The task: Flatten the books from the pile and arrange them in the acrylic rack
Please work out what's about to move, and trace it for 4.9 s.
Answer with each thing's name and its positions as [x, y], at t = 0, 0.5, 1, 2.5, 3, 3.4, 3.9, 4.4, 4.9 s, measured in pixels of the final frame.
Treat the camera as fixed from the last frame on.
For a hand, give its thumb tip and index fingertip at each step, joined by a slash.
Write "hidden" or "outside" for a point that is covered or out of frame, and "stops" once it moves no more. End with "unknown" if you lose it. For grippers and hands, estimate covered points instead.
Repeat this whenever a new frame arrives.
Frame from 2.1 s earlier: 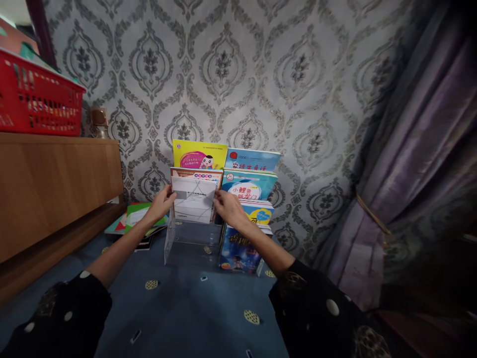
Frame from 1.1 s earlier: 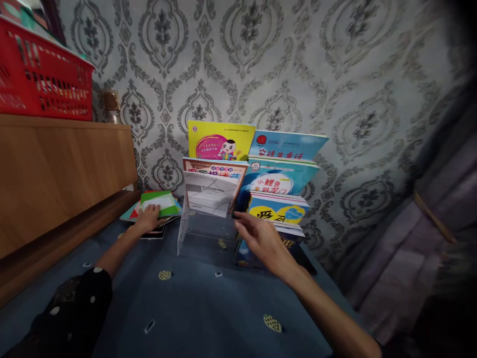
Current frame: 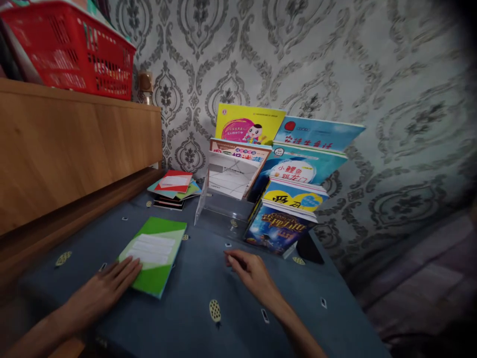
green picture book: [153, 254] [200, 303] [210, 298] stops
left hand: [110, 283]/[143, 270] outside/[199, 342] outside/[216, 348] [215, 263]/[221, 251] [218, 261]/[225, 254] [234, 265]/[244, 260] [231, 265]/[247, 261] [232, 266]/[248, 265] [232, 270]/[251, 276]
right hand: [228, 256]/[220, 254] [195, 296]/[186, 283] [184, 272]/[184, 251] [224, 284]/[231, 256] [230, 284]/[233, 267] [231, 284]/[232, 266] [238, 279]/[235, 272] [254, 268]/[249, 248] [249, 267]/[242, 252]

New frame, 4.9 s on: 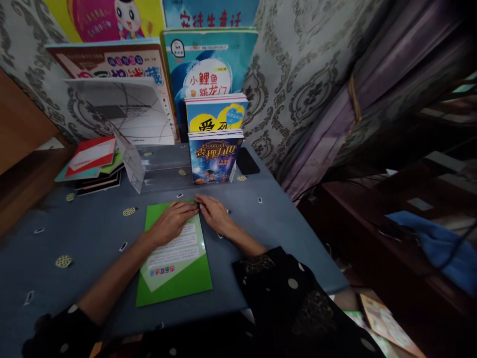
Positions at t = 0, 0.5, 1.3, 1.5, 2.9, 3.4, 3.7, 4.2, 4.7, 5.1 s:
left hand: [186, 216]/[203, 212] [187, 232]/[206, 230] [187, 292]/[215, 289] [182, 272]/[207, 267] [115, 328]/[143, 312] [131, 310]/[152, 305] [133, 306]/[154, 301] [173, 228]/[181, 216] [162, 220]/[164, 208] [160, 225]/[171, 213]
right hand: [201, 205]/[191, 196] [198, 209]/[191, 199] [197, 211]/[191, 200] [197, 211]/[192, 200] [191, 218]/[190, 205] [146, 258]/[142, 238] [173, 232]/[177, 213] [185, 223]/[181, 210] [174, 223]/[172, 207] [177, 227]/[174, 212]

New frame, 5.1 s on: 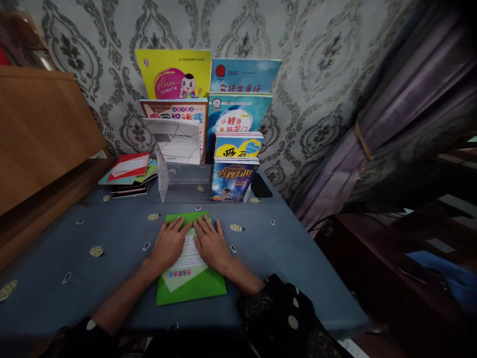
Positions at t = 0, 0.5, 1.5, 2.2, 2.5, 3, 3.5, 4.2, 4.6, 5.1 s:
green picture book: [190, 255] [190, 253] [189, 257] [189, 271] [189, 298] [192, 236] [197, 224] [178, 188] [166, 107] [176, 122]
left hand: [180, 232]/[190, 223] [179, 242]/[181, 232] [176, 275]/[177, 258] [175, 344]/[173, 289] outside/[170, 323] [157, 236]/[171, 230] unknown
right hand: [195, 235]/[193, 222] [197, 242]/[198, 227] [205, 269]/[203, 250] [216, 323]/[207, 284] [228, 347]/[208, 331] [219, 227]/[208, 233] [214, 218]/[210, 215] [200, 189]/[193, 189] [198, 113]/[196, 119] [199, 128]/[197, 131]

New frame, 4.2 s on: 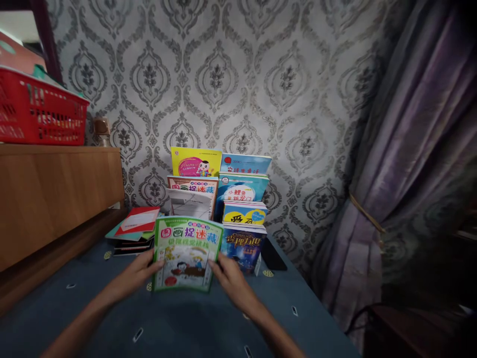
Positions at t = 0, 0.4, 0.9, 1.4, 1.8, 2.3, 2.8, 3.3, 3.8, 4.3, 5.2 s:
green picture book: [186, 255] [188, 183] [192, 190] [193, 196] stops
left hand: [166, 259]/[171, 256] [177, 190]/[176, 185] [180, 194]/[179, 188] [178, 197]/[173, 193] [177, 187]/[177, 192] [178, 184]/[180, 189] [177, 186]/[179, 189] [177, 191]/[176, 193] [179, 191]/[180, 194] [179, 191]/[180, 194] [149, 231]/[144, 222]
right hand: [208, 259]/[201, 256] [212, 190]/[209, 193] [211, 197]/[208, 199] [215, 196]/[212, 192] [212, 206]/[212, 192] [212, 204]/[212, 192] [214, 206]/[211, 194] [213, 216]/[210, 203] [211, 245]/[206, 231] [209, 265]/[203, 254] [202, 290]/[196, 287]

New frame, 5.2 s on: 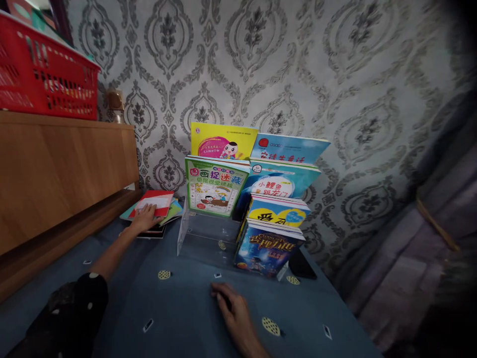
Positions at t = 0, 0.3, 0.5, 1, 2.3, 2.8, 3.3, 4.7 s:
red picture book: [153, 204] [154, 204] [154, 204] [150, 211] [125, 318] outside outside outside
left hand: [162, 217]/[157, 207] [160, 215]/[160, 207] [155, 215]/[162, 211] [146, 227]/[151, 227] [134, 280]/[139, 259] [178, 302]/[178, 277] [196, 320]/[204, 289] [217, 332]/[222, 297]
right hand: [217, 292]/[210, 286] [217, 293]/[209, 289] [216, 293]/[207, 292] [216, 297]/[207, 293] [216, 299]/[204, 295] [210, 307]/[202, 298] [197, 324]/[201, 289] [237, 321]/[230, 296]

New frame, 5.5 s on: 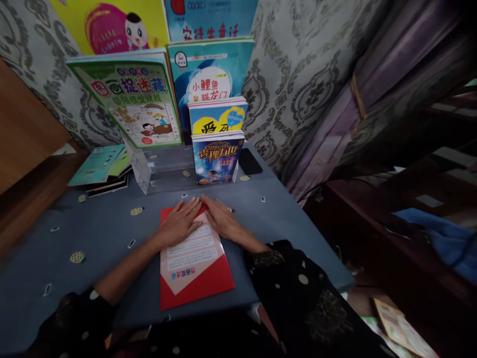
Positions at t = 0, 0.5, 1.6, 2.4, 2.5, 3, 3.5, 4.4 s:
red picture book: [193, 251] [192, 251] [194, 250] [191, 252] [190, 251] [187, 250] stops
left hand: [202, 223]/[204, 202] [207, 248]/[214, 221] [182, 219]/[188, 205] [181, 218]/[187, 206] [181, 218]/[188, 205] [180, 216]/[187, 204] [193, 219]/[199, 203] [209, 246]/[221, 227]
right hand: [207, 212]/[198, 197] [202, 207]/[198, 198] [199, 216]/[196, 203] [169, 313]/[160, 275] [180, 309]/[168, 275] [203, 294]/[188, 262] [196, 293]/[186, 259] [198, 293]/[195, 244]

